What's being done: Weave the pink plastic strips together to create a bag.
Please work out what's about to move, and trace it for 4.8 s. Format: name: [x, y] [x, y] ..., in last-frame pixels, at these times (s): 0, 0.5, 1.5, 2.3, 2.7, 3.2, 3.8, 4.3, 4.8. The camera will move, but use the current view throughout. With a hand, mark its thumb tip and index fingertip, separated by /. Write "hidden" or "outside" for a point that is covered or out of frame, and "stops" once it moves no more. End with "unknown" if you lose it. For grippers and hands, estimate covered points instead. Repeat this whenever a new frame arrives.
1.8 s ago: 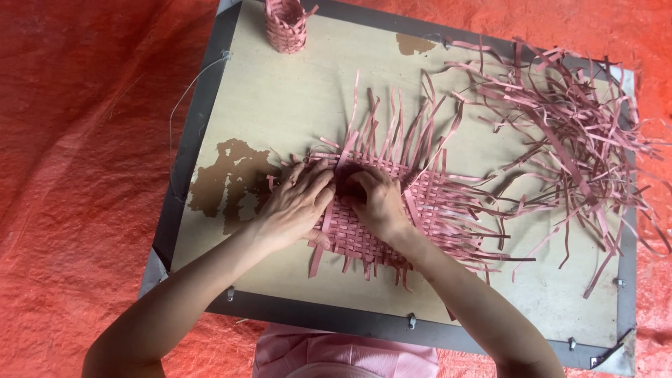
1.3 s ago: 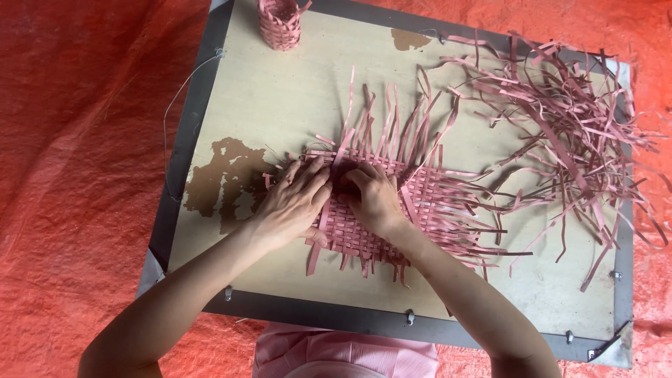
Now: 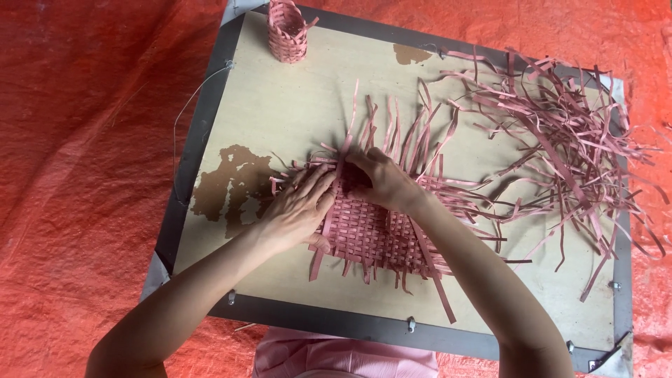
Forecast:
left hand: [328, 249]/[328, 189] [327, 259]/[327, 195] [329, 260]/[331, 194] [325, 253]/[330, 191] [310, 239]/[299, 227] [317, 264]/[308, 254] [319, 267]/[304, 267] [314, 263]/[316, 247] [328, 278]/[321, 254]
right hand: [354, 198]/[348, 163] [352, 190]/[336, 158] [338, 190]/[346, 171] [316, 242]/[341, 170] [318, 241]/[344, 167] [319, 252]/[343, 166] [316, 240]/[335, 163] [319, 238]/[339, 173] [325, 241]/[341, 173]

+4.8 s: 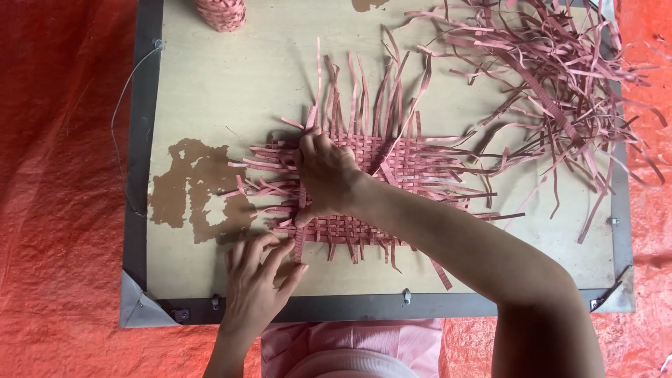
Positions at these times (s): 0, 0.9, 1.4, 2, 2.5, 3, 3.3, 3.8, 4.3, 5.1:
wide pink plastic strip: [303, 184] [294, 190] stops
left hand: [304, 267]/[291, 243] [281, 242]/[277, 240] [286, 246]/[279, 241] [288, 243]/[279, 240] [284, 246]/[280, 234] [277, 247]/[274, 242] [280, 247]/[279, 238] [286, 244]/[277, 235] [281, 252]/[274, 243] [294, 255]/[293, 234]
right hand: [296, 228]/[303, 151] [286, 242]/[305, 147] [296, 239]/[306, 151] [294, 245]/[307, 151] [287, 243]/[301, 146] [287, 231]/[295, 145] [290, 242]/[299, 145] [290, 243]/[299, 144] [290, 244]/[301, 146] [300, 234]/[300, 145]

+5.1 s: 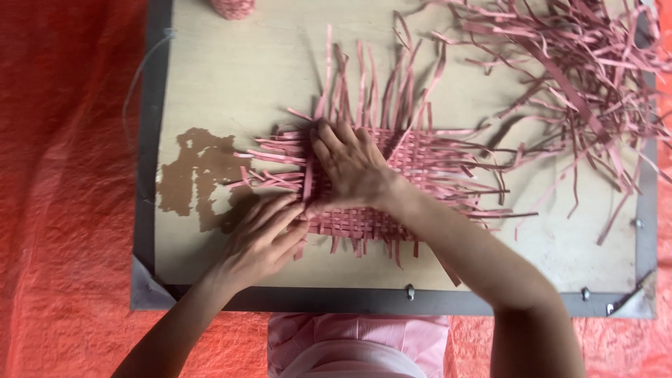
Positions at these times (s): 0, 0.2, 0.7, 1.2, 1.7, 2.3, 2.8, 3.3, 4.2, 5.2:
left hand: [307, 244]/[306, 223] [306, 244]/[308, 229] [295, 236]/[307, 231] [295, 238]/[308, 227] [317, 235]/[311, 224] [320, 280]/[309, 230] [316, 253]/[306, 192] [311, 260]/[311, 184] [307, 259]/[306, 189] [318, 263]/[314, 183]
right hand: [313, 224]/[316, 135] [316, 191]/[327, 145] [301, 191]/[319, 132] [311, 223]/[319, 136] [307, 229]/[317, 137] [313, 226]/[319, 135] [315, 223]/[316, 142] [323, 197]/[310, 141] [336, 193]/[313, 200] [331, 205]/[318, 160]

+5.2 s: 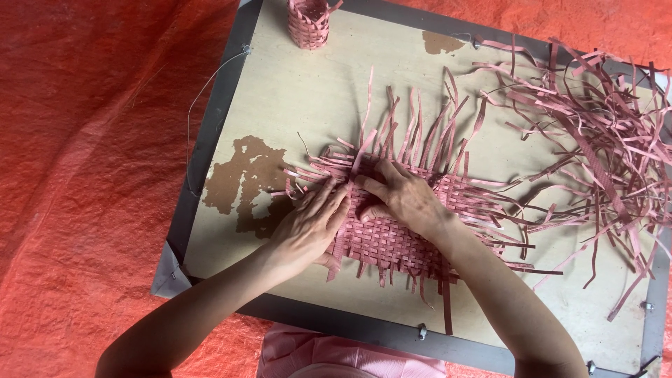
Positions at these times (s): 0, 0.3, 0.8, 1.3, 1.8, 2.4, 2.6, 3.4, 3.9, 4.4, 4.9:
left hand: [334, 279]/[345, 202] [335, 277]/[345, 203] [337, 279]/[347, 200] [335, 277]/[345, 203] [333, 272]/[346, 199] [310, 237]/[308, 229] [317, 236]/[313, 229] [331, 230]/[340, 233] [327, 242]/[322, 243] [337, 243]/[332, 247] [333, 244]/[332, 245]
right hand: [362, 226]/[357, 182] [362, 232]/[358, 187] [363, 217]/[368, 157] [354, 226]/[362, 159] [336, 248]/[356, 163] [331, 249]/[358, 161] [330, 252]/[356, 161] [334, 255]/[360, 162] [332, 241]/[360, 165] [346, 220]/[357, 168] [344, 223]/[356, 169]

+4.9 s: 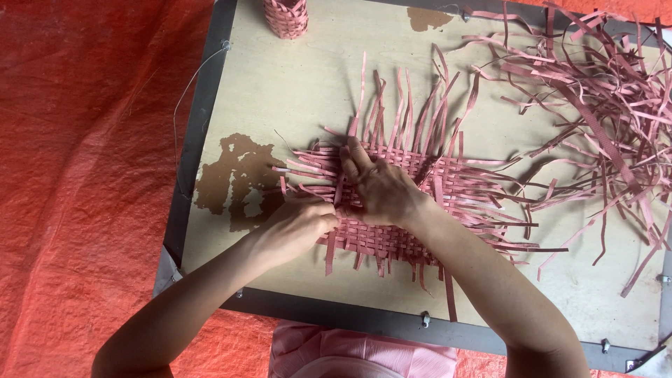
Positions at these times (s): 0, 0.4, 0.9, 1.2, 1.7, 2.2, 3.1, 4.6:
left hand: [328, 236]/[327, 237] [332, 231]/[327, 237] [332, 232]/[336, 237] [334, 231]/[333, 230] [338, 229]/[341, 228] [336, 226]/[337, 226] [336, 232]/[333, 232] [341, 235]/[335, 231]
right hand: [336, 214]/[346, 157] [341, 210]/[343, 155] [340, 215]/[339, 154] [339, 219]/[342, 163] [339, 219]/[341, 163] [341, 220]/[345, 166] [354, 230]/[349, 160] [355, 231]/[353, 167]

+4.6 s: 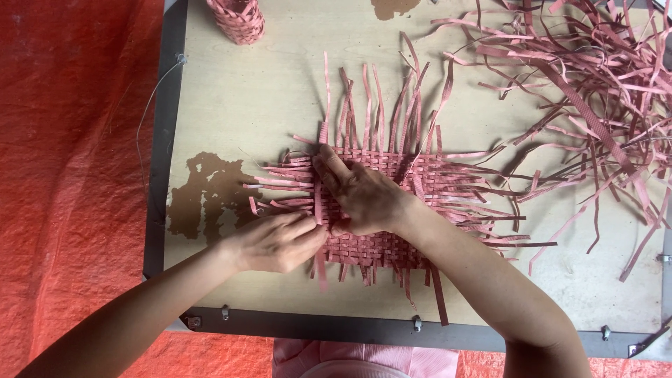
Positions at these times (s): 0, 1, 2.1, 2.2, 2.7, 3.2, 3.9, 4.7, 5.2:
left hand: [319, 243]/[314, 238] [318, 266]/[319, 243] [319, 258]/[313, 240] [319, 257]/[312, 241] [318, 258]/[315, 240] [312, 262]/[317, 257] [330, 266]/[322, 243] [321, 261]/[317, 244] [321, 263]/[313, 236]
right hand: [334, 236]/[326, 169] [336, 240]/[325, 165] [329, 242]/[324, 162] [318, 240]/[325, 162] [319, 229]/[322, 163] [320, 230]/[324, 162] [321, 228]/[325, 163] [317, 229]/[324, 163] [316, 231]/[323, 165]

